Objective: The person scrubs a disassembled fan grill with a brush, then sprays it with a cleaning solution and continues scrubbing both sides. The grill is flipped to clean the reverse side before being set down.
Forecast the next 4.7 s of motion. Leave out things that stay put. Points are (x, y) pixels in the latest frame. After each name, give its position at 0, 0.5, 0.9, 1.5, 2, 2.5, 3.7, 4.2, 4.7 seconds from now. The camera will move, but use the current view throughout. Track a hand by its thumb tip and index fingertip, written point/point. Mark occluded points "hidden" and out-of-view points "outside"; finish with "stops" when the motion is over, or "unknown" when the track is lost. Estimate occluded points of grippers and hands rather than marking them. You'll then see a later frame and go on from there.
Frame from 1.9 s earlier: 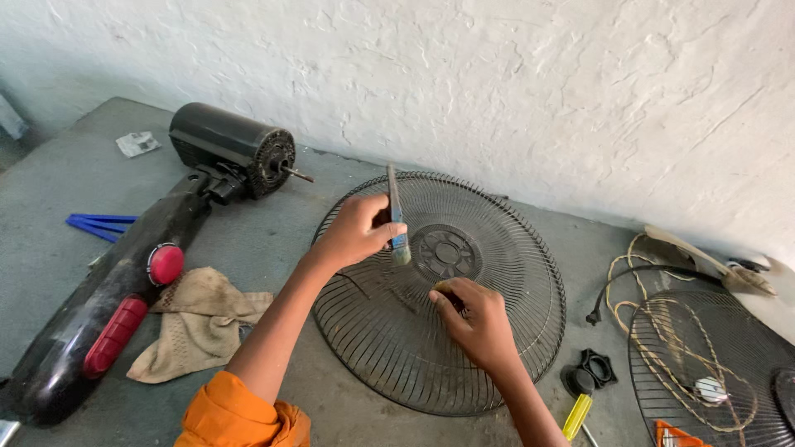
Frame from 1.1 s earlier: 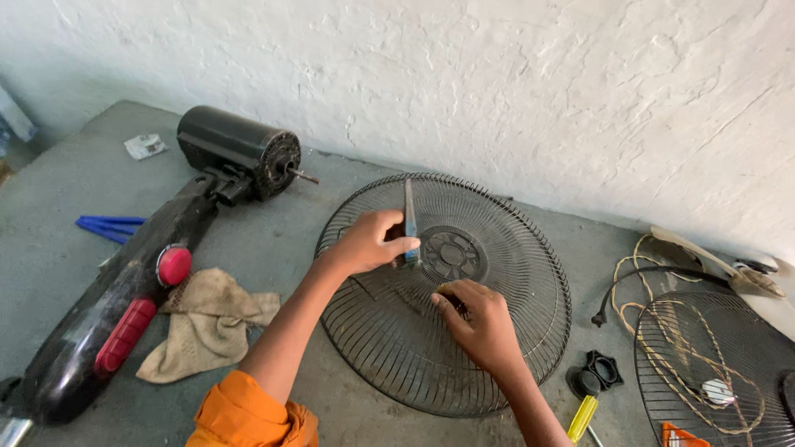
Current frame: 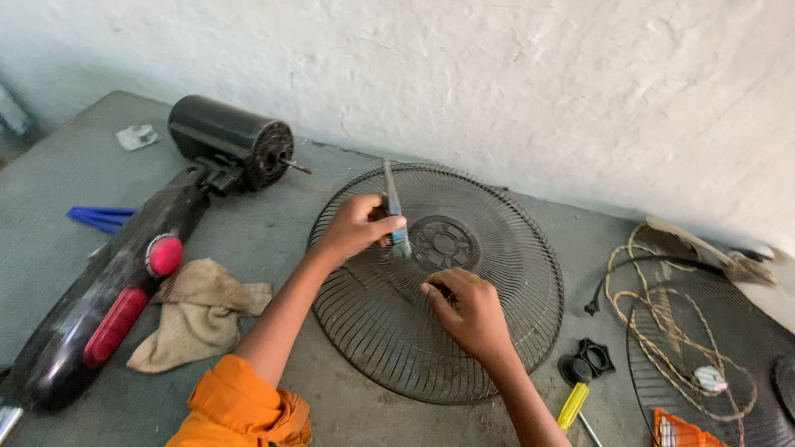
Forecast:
blue-handled paintbrush: (395, 211) (393, 211) (390, 204) (403, 219) (396, 208) (409, 231) (412, 226) (419, 217) (429, 225)
left hand: (401, 223)/(396, 226) (401, 218)/(378, 225) (399, 222)/(393, 221) (405, 222)/(401, 208) (401, 228)/(401, 224) (410, 237)/(415, 228) (420, 231)/(415, 230) (421, 233)/(412, 238) (424, 238)/(423, 232)

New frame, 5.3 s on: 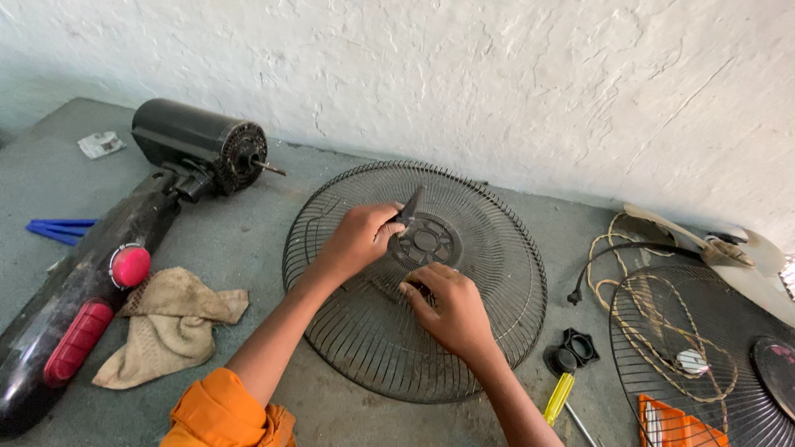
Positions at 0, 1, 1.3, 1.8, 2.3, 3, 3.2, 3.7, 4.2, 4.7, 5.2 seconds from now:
blue-handled paintbrush: (404, 217) (406, 223) (410, 215) (409, 218) (428, 233) (421, 231) (397, 215) (403, 212) (397, 229) (395, 222) (408, 228)
left hand: (402, 226)/(405, 213) (409, 225)/(411, 211) (404, 229)/(397, 224) (406, 230)/(404, 217) (416, 258)/(411, 243) (409, 255)/(405, 244) (402, 240)/(394, 230) (404, 234)/(399, 232) (404, 236)/(402, 229) (399, 232)/(392, 228) (405, 235)/(405, 220)
right hand: (405, 289)/(411, 281) (405, 288)/(412, 280) (405, 288)/(411, 280) (403, 289)/(411, 281) (406, 288)/(413, 279) (404, 288)/(411, 278) (405, 286)/(411, 277) (397, 294)/(407, 281) (406, 285)/(422, 262) stops

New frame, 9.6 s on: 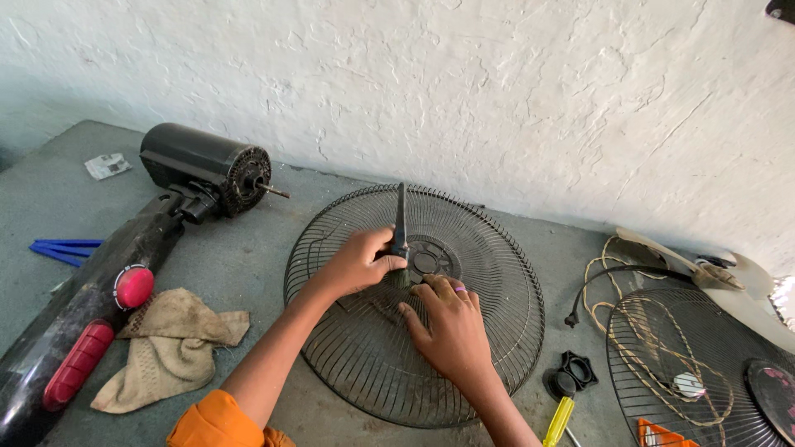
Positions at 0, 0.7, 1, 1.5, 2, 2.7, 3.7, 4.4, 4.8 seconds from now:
blue-handled paintbrush: (400, 238) (399, 239) (409, 248) (409, 250) (408, 248) (419, 178) (380, 288) (366, 296) (370, 283)
left hand: (407, 263)/(396, 254) (405, 261)/(400, 258) (410, 270)/(410, 257) (406, 275)/(401, 268) (410, 266)/(391, 257) (413, 201)/(399, 187) (390, 300)/(380, 296) (379, 305)/(378, 293) (376, 304)/(368, 306)
right hand: (406, 308)/(419, 290) (404, 307)/(418, 288) (405, 308)/(417, 289) (405, 308)/(418, 288) (404, 308)/(416, 291) (415, 247)/(426, 235) (423, 310)/(431, 303) (421, 316)/(429, 307) (420, 318)/(428, 310)

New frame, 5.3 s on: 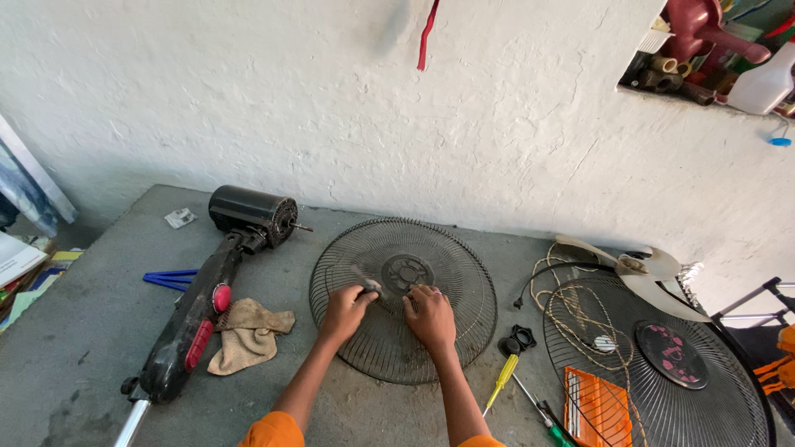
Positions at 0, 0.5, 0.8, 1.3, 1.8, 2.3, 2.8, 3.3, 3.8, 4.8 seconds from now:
blue-handled paintbrush: (370, 287) (366, 281) (375, 275) (367, 274) (368, 274) (367, 264) (385, 268) (391, 277) (401, 275) (402, 277)
left hand: (375, 292)/(375, 286) (367, 286)/(369, 280) (375, 287)/(370, 286) (375, 285)/(363, 290) (373, 284)/(363, 294) (371, 276)/(365, 284) (386, 277)/(385, 275) (388, 280)/(392, 271) (395, 285)/(395, 271) (397, 297)/(394, 282)
right hand: (407, 298)/(412, 291) (406, 297)/(412, 291) (406, 296)/(411, 290) (407, 296)/(412, 289) (407, 293)/(413, 287) (406, 279)/(413, 282) (406, 278)/(413, 280) (404, 279)/(412, 281) (395, 292)/(405, 274) (398, 287)/(410, 284)

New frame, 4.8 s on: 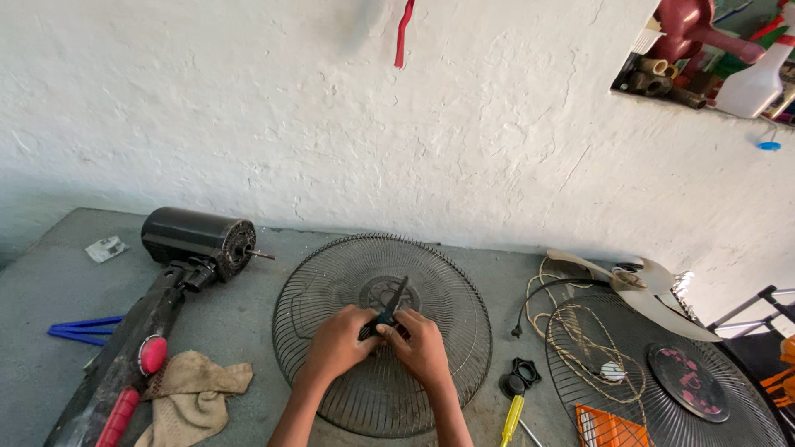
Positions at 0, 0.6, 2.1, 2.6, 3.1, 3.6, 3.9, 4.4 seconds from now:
blue-handled paintbrush: (385, 315) (387, 318) (413, 319) (421, 340) (419, 350) (416, 336) (410, 347) (417, 331)
left hand: (381, 339)/(375, 321) (375, 334)/(376, 314) (332, 306)/(307, 291) stops
right hand: (381, 329)/(394, 323) (380, 333)/(390, 304) (393, 320)/(400, 310) (404, 350)/(405, 352) (402, 365)/(399, 362) (398, 346)/(398, 340) (390, 355)/(389, 348) (390, 338)/(393, 330)

